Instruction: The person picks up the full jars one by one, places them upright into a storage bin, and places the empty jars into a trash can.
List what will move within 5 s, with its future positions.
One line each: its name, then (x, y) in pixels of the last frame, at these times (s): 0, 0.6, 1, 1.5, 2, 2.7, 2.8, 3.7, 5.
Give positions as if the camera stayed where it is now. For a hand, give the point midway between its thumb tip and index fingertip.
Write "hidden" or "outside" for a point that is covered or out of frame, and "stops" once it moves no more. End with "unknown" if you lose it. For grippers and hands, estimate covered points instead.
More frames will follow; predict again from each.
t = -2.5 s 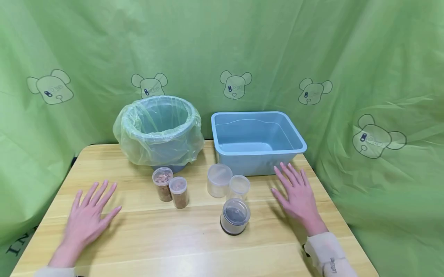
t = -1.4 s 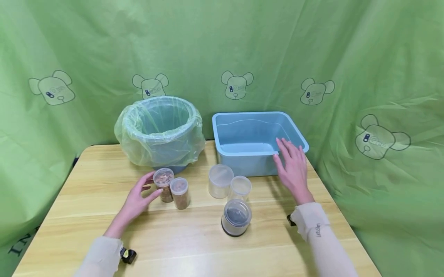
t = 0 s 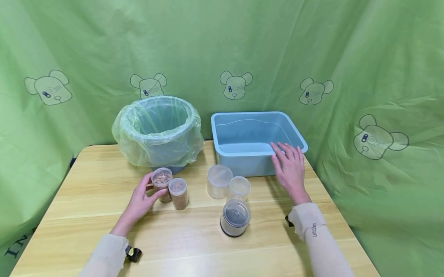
larger clear jar of nuts: (163, 185) (159, 178) (155, 170) (156, 156) (179, 140) (204, 133) (207, 133) (218, 136) (218, 142)
blue rectangular storage bin: (258, 144) (258, 144) (258, 144) (254, 145) (249, 147) stops
left hand: (174, 180) (169, 175) (164, 168) (165, 152) (188, 137) (214, 130) (217, 129) (228, 132) (231, 135)
right hand: (282, 149) (282, 152) (282, 154) (278, 155) (272, 158) stops

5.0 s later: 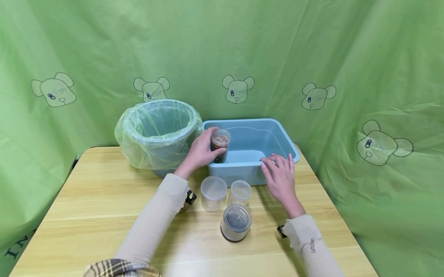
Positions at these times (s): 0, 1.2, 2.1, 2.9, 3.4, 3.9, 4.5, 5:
larger clear jar of nuts: (220, 145) (222, 151) (223, 154) (222, 156) stops
left hand: (232, 138) (236, 148) stops

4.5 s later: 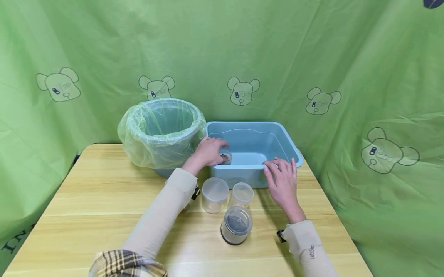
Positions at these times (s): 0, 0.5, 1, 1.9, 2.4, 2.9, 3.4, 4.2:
small clear jar of brown food: hidden (183, 197) (183, 197) (181, 198) (181, 198) (182, 194) (183, 184) (196, 162)
left hand: (239, 152) (237, 151) (211, 170) (198, 191) (198, 191) (199, 186) (201, 174) (213, 153)

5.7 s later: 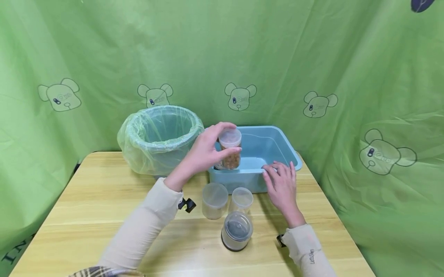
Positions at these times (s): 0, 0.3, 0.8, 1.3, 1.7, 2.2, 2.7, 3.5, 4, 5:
small clear jar of brown food: (230, 148) (237, 149) (240, 151) (239, 153) (239, 155) (239, 157) (238, 159) (237, 161) stops
left hand: (248, 139) (254, 140) (257, 142) (256, 145) (255, 148) (256, 154) (255, 157) (253, 160) (252, 161) (249, 162)

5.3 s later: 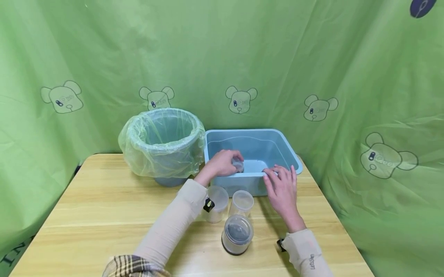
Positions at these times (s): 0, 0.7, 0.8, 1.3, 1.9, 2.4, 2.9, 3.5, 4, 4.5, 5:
left hand: (251, 165) (252, 167) (251, 167) (252, 166) (252, 164) (252, 163) (252, 162) (249, 160) (232, 169) (225, 171) (194, 142)
right hand: (274, 173) (274, 173) (274, 173) (274, 173) (274, 173) (274, 173) (275, 173) (275, 173) (274, 173) (274, 171) (267, 181)

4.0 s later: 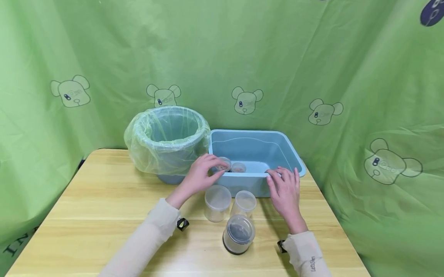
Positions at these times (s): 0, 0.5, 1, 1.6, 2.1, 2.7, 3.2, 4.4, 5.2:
blue trash can with green liner: (169, 145) (169, 145) (169, 145) (170, 144) (172, 146) (171, 153) stops
narrow empty clear jar: (244, 206) (244, 206) (244, 206) (244, 206) (244, 206) (244, 205) (243, 205) (249, 196) (250, 190)
left hand: (236, 169) (229, 171) (200, 141) (158, 126) (155, 130) (152, 134) stops
right hand: (278, 174) (277, 173) (271, 182) (256, 193) (253, 196) (252, 197) (252, 197) (262, 189) (264, 183)

